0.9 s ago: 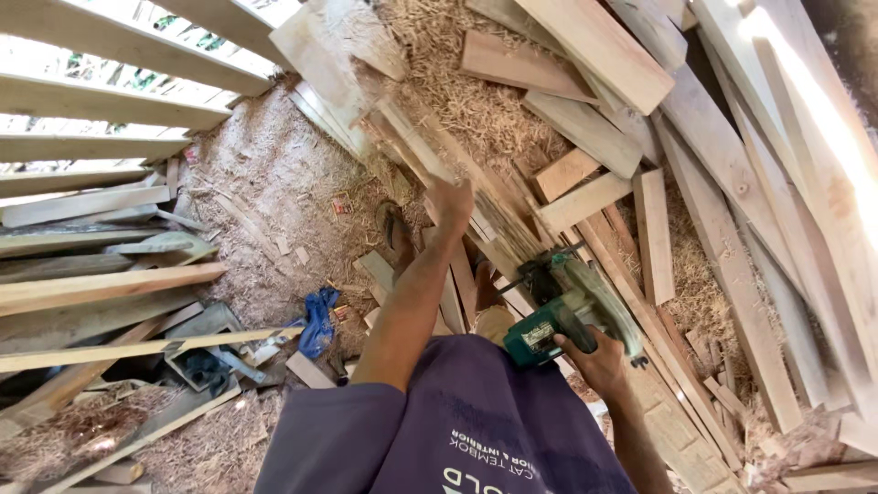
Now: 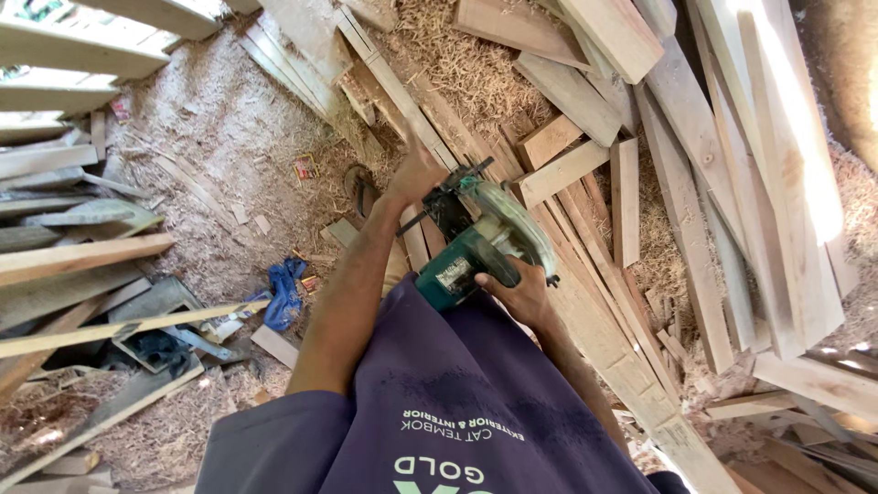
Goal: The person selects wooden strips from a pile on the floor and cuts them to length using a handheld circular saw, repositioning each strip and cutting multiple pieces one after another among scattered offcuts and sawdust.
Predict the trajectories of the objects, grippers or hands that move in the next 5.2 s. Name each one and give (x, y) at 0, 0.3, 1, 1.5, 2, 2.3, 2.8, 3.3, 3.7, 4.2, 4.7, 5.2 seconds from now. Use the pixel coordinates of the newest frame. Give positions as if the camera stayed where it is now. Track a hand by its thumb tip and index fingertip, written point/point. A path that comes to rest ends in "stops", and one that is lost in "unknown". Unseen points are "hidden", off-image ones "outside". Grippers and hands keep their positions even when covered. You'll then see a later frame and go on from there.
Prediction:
green circular saw: (487, 244) (486, 231) (485, 214) (471, 200) (461, 186) (456, 180) (449, 171) (464, 183) (545, 282) (565, 306) (563, 299) (545, 275)
short pale wooden plank: (392, 88) (392, 88) (392, 88) (392, 88) (392, 88) (392, 88) (392, 88) (392, 88) (392, 88) (385, 87) (422, 118) (399, 74)
left hand: (440, 169)/(397, 118) (451, 192)/(421, 124) (452, 177)/(438, 118) (441, 158)/(443, 121) (435, 150)/(440, 116) (434, 143)/(437, 110) (429, 135)/(429, 102) (435, 148)/(436, 107) (394, 164)/(395, 163) (396, 95)/(356, 79) (428, 146)/(441, 142) (403, 139)/(399, 84)
right hand: (479, 276)/(491, 276) (482, 261)/(491, 258) (487, 244)/(498, 246) (476, 225)/(488, 232) (467, 213)/(481, 221) (463, 206)/(479, 216) (456, 199)/(473, 209) (471, 213)/(489, 223) (536, 310)/(548, 302) (535, 330)/(548, 329) (535, 320)/(550, 319) (534, 304)/(543, 306)

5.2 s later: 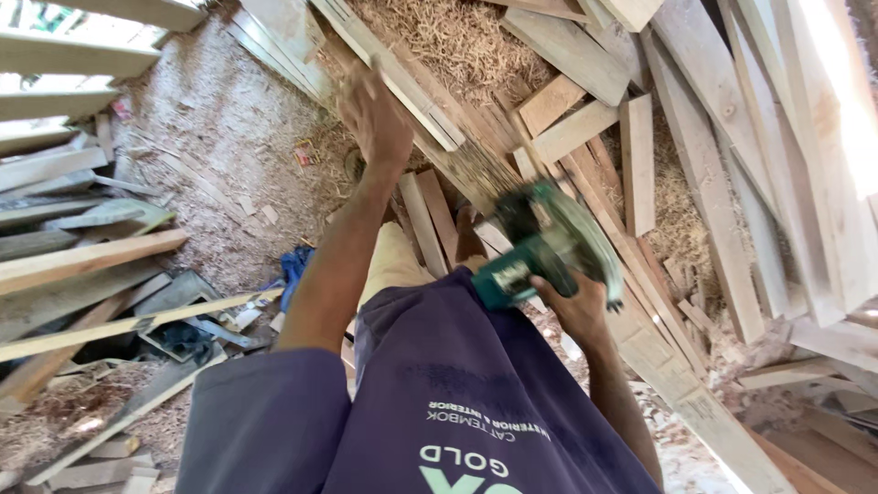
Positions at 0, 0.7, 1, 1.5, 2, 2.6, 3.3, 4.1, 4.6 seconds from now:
green circular saw: (546, 247) (484, 190) (474, 175) (457, 153) (443, 141) (435, 127) (560, 252) (552, 245) (558, 263)
left hand: (389, 113)/(379, 53) (451, 152)/(426, 89) (444, 135)/(434, 88) (435, 115)/(432, 82) (422, 98)/(421, 64) (411, 91)/(412, 55) (346, 261)/(339, 271) (390, 206)/(390, 209) (384, 87)/(370, 93)
right hand: (534, 279)/(545, 280) (486, 222)/(498, 214) (481, 206)/(499, 216) (467, 182)/(491, 194) (452, 167)/(476, 179) (444, 157)/(465, 168) (543, 288)/(556, 274) (550, 280)/(554, 272) (555, 285)/(563, 268)

